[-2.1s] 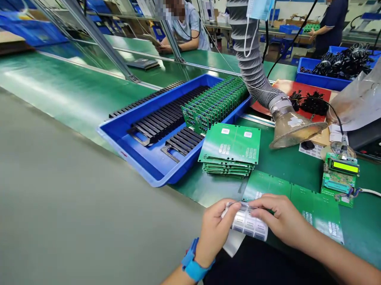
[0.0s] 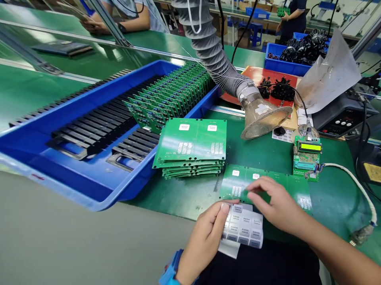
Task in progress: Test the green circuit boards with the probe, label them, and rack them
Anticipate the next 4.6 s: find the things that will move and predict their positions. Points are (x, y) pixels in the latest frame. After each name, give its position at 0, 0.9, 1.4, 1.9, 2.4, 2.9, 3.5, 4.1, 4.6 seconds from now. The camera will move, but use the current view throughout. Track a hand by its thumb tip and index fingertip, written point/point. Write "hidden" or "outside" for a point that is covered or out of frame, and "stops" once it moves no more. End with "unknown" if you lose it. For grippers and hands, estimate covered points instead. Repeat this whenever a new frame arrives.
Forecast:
roll of white labels: (243, 226) (272, 255) (268, 249) (268, 248) (243, 252) (208, 263) (219, 227) (233, 215) (237, 221)
green circuit board panels: (266, 187) (266, 187) (266, 187) (266, 187) (259, 187) (240, 187) (180, 138) (192, 139) (192, 139)
left hand: (229, 206)/(236, 214) (271, 223)/(268, 202) (271, 217)/(264, 203) (272, 215)/(264, 203) (247, 219)/(251, 218) (202, 230)/(214, 229) (209, 224)/(219, 212) (226, 208)/(225, 194) (227, 206)/(228, 213)
right hand: (250, 194)/(246, 193) (281, 179)/(279, 184) (296, 172)/(295, 166) (297, 183)/(290, 178) (293, 218)/(297, 205) (240, 207)/(242, 187) (196, 166)/(185, 135) (238, 208)/(236, 207) (243, 211)/(242, 211)

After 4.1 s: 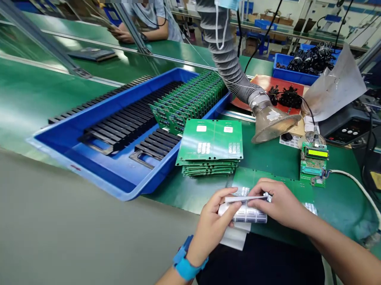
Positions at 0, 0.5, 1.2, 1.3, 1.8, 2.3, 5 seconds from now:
roll of white labels: (245, 211) (248, 217) (246, 220) (245, 218) (246, 217) (251, 221) outside
left hand: (239, 204)/(237, 191) (240, 202)/(239, 209) (240, 205)/(241, 210) (240, 204)/(242, 207) (240, 202)/(240, 211) (240, 203)/(236, 223) unknown
right hand: (250, 204)/(248, 203) (255, 207)/(253, 208) (246, 175)/(247, 178) (250, 172)/(251, 165) (267, 179)/(261, 172) (245, 208)/(244, 208) outside

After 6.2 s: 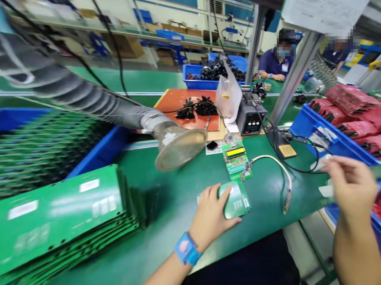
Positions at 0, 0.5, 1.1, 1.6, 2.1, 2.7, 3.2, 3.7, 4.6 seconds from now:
green circuit board panels: (60, 214) (60, 214) (60, 214) (60, 214) (60, 214) (60, 214) (32, 213) outside outside
green circuit board panels: (229, 201) (231, 202) hidden outside outside outside outside hidden hidden
left hand: (237, 218)/(231, 186) (155, 269)/(164, 247) unknown
right hand: (324, 169)/(324, 159) (235, 226)/(222, 207) unknown

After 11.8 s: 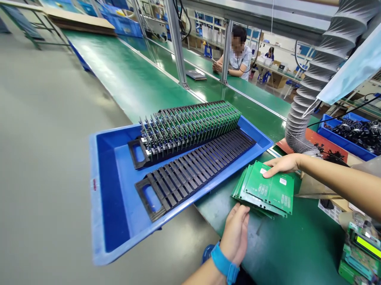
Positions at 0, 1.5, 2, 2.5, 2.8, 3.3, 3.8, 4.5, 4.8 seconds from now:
stack of green circuit boards: (266, 188) (227, 140) (234, 138) (237, 137) (232, 138) (241, 140) (245, 144) (247, 140) (248, 141)
left hand: (249, 206)/(247, 202) (225, 139)/(225, 139) (240, 145)/(215, 126) (238, 150)/(227, 132) (214, 139)/(209, 137) (216, 148)/(210, 145) (256, 138)/(257, 133) (253, 137)/(255, 133) (251, 138)/(253, 134)
right hand: (264, 179)/(258, 179) (233, 126)/(235, 137) (244, 125)/(245, 133) (246, 125)/(244, 129) (249, 123)/(246, 127) (258, 130)/(262, 139) (261, 137)/(257, 137) (264, 134)/(259, 133) (263, 133)/(259, 133)

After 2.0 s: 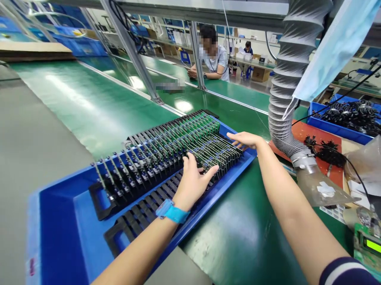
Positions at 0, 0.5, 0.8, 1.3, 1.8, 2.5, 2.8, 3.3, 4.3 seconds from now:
stack of green circuit boards: (215, 155) (220, 152) (216, 153) (225, 155) (230, 158) (232, 153) (233, 154) (234, 154) (228, 152)
left hand: (221, 165)/(191, 147) (222, 169)/(207, 149) (193, 161)/(189, 157) (198, 170)/(193, 165) (241, 150)/(242, 142) (237, 149)/(240, 143) (235, 150)/(238, 143) (234, 149)/(235, 147) (222, 127)/(227, 127)
right hand: (225, 137)/(230, 144) (228, 136)/(227, 140) (232, 132)/(229, 137) (242, 139)/(248, 149) (248, 145)/(244, 146) (250, 140)/(245, 141) (249, 140)/(245, 140) (248, 139)/(244, 144) (251, 142)/(250, 147)

